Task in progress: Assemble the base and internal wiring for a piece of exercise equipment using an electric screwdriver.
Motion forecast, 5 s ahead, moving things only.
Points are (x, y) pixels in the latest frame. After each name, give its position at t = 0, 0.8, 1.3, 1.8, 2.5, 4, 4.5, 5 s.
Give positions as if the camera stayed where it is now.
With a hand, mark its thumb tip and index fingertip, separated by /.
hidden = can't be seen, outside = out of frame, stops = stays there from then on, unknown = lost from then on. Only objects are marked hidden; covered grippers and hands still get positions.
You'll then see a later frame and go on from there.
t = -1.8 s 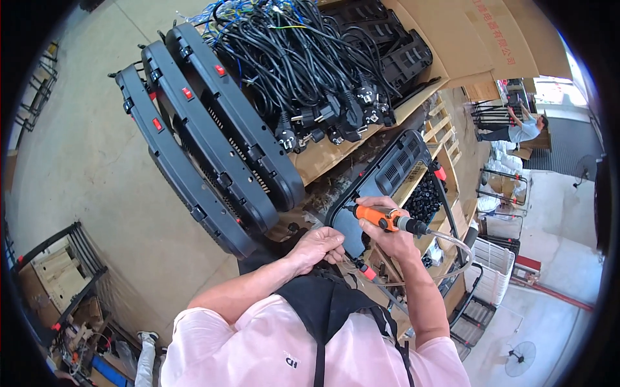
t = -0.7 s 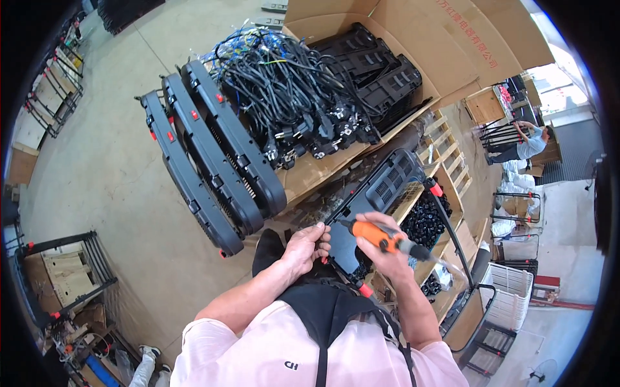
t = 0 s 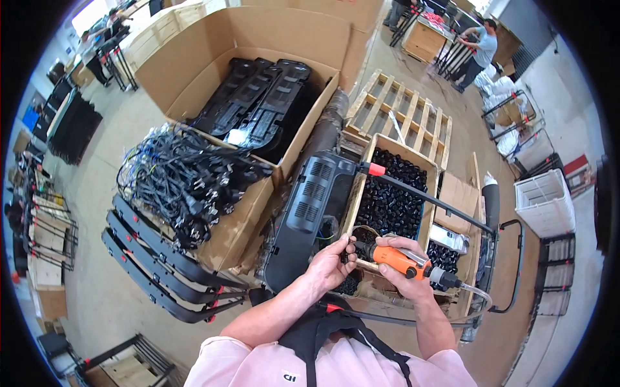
orange electric screwdriver: (402, 262) (396, 165) (385, 161) (382, 157) (385, 152) (371, 147) (360, 152) (334, 151)
left hand: (343, 236)/(352, 239) (360, 209)/(368, 212) (359, 197)/(366, 198) (351, 178)/(359, 180) (342, 163)/(350, 162) (319, 171)/(328, 172) (314, 169)/(324, 168) (335, 202)/(346, 199)
right hand: (380, 269)/(388, 244) (378, 164)/(383, 147) (367, 164)/(368, 153) (365, 160)/(367, 147) (364, 153)/(367, 135) (346, 153)/(348, 133) (335, 159)/(336, 138) (313, 161)/(312, 145)

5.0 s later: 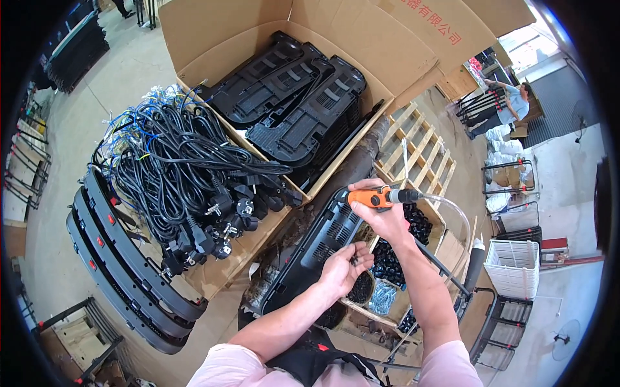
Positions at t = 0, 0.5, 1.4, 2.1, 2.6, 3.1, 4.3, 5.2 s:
orange electric screwdriver: (376, 197) (369, 196) (457, 284) (430, 315) (408, 268) stops
small black plastic foot: hidden hidden hidden hidden hidden (364, 284) (340, 306) (339, 308)
small black plastic foot: hidden hidden hidden hidden hidden (360, 288) (332, 314) hidden
left hand: (352, 245)/(363, 245) (342, 283)/(350, 280) (328, 304)/(322, 301) (356, 242)/(359, 235) (362, 242)/(360, 237) (364, 280)/(367, 277) (339, 303)/(343, 302) (334, 306)/(337, 307)
right hand: (354, 206)/(358, 185) (349, 204)/(353, 188) (441, 284)/(452, 264) (419, 314)/(428, 302) (399, 267)/(403, 259) (375, 299)/(372, 295) (370, 292)/(372, 290) (352, 304)/(349, 301)

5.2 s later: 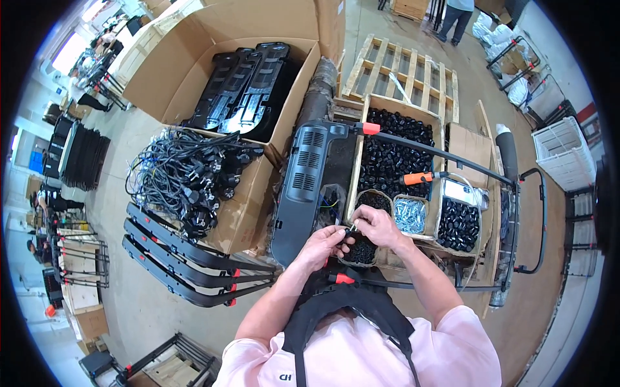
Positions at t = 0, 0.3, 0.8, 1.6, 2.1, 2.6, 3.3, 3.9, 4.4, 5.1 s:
small black plastic foot: (348, 232) (339, 232) (318, 229) (285, 217) hidden hidden hidden hidden hidden hidden
small black plastic foot: hidden hidden hidden hidden hidden (304, 225) (303, 155) (306, 143) hidden hidden
left hand: (342, 231)/(348, 232) (333, 231)/(340, 234) (314, 228)/(322, 231) (271, 247)/(281, 244) (280, 232)/(289, 226) (299, 226)/(311, 224) (299, 210)/(316, 210) (316, 228)/(329, 228) (347, 221)/(355, 224) (363, 193)/(363, 199)
right hand: (357, 222)/(356, 222) (344, 229)/(341, 224) (320, 235)/(317, 224) (288, 227)/(287, 214) (294, 214)/(293, 204) (301, 215)/(302, 206) (304, 161)/(304, 152) (307, 151)/(310, 144) (378, 218)/(378, 211) (365, 216)/(365, 218)

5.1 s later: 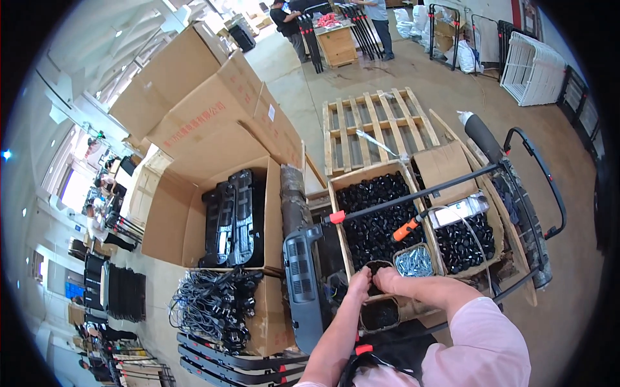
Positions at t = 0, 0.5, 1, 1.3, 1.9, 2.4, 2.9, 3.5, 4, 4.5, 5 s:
orange electric screwdriver: (406, 229) (406, 229) (406, 229) (404, 228) (396, 229) (371, 258) (341, 266) (281, 250) (265, 249) (263, 250) (275, 267)
left hand: (367, 265)/(372, 269) (366, 267)/(377, 270) (376, 274)/(377, 278) (374, 271)/(378, 271) (364, 274)/(369, 272) (342, 266)/(350, 265) (331, 267)/(339, 264) (327, 279)/(335, 277) (314, 277)/(321, 275) (304, 272)/(310, 272) (299, 271)/(304, 269)
right hand: (378, 284)/(380, 284) (377, 279)/(374, 278) (405, 242)/(411, 236) (397, 233)/(406, 224) (386, 237)/(390, 227) (366, 264)/(370, 242) (346, 269)/(350, 247) (291, 252)/(291, 233) (278, 252)/(277, 237) (278, 254)/(276, 239) (292, 268)/(292, 248)

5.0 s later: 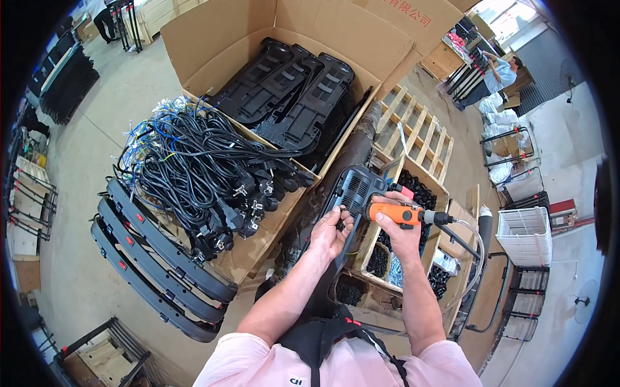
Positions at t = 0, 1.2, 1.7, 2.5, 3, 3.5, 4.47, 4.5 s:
orange electric screwdriver: (399, 214) (380, 198) (375, 192) (367, 202) (368, 193) (364, 184) (379, 286) (377, 287)
left hand: (335, 207)/(342, 209) (351, 243)/(360, 247) (346, 257)/(355, 265) (343, 266)/(348, 273) (336, 272)/(345, 270) (330, 275)/(339, 275) (312, 268)/(322, 269) (312, 269)/(322, 270)
right hand: (378, 216)/(388, 195) (360, 200)/(369, 181) (355, 197)/(362, 180) (347, 206)/(350, 191) (348, 200)/(351, 185) (348, 194)/(350, 178) (357, 293)/(362, 266) (356, 294)/(360, 267)

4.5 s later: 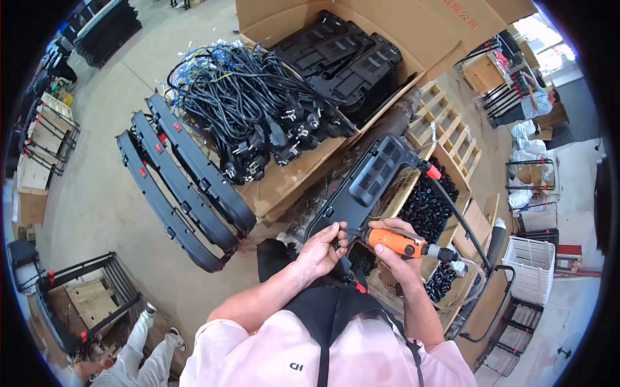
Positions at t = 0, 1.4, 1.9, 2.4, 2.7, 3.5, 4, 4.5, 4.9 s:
orange electric screwdriver: (400, 243) (370, 209) (390, 244) (371, 241) (360, 235) (353, 238) (453, 306) (441, 317) (441, 296)
left hand: (334, 222)/(344, 225) (331, 226)/(341, 231) (325, 226)/(335, 229) (325, 222)/(334, 220) (327, 225)/(337, 223) (330, 238)/(340, 233) (390, 229)/(395, 234) (402, 227)/(401, 222) (340, 146)/(336, 142)
right hand: (378, 248)/(387, 221) (351, 219)/(357, 194) (367, 248)/(377, 222) (348, 243)/(357, 218) (338, 237)/(341, 218) (339, 242)/(342, 218) (446, 300)/(456, 290) (438, 311)/(446, 303) (438, 292)/(443, 282)

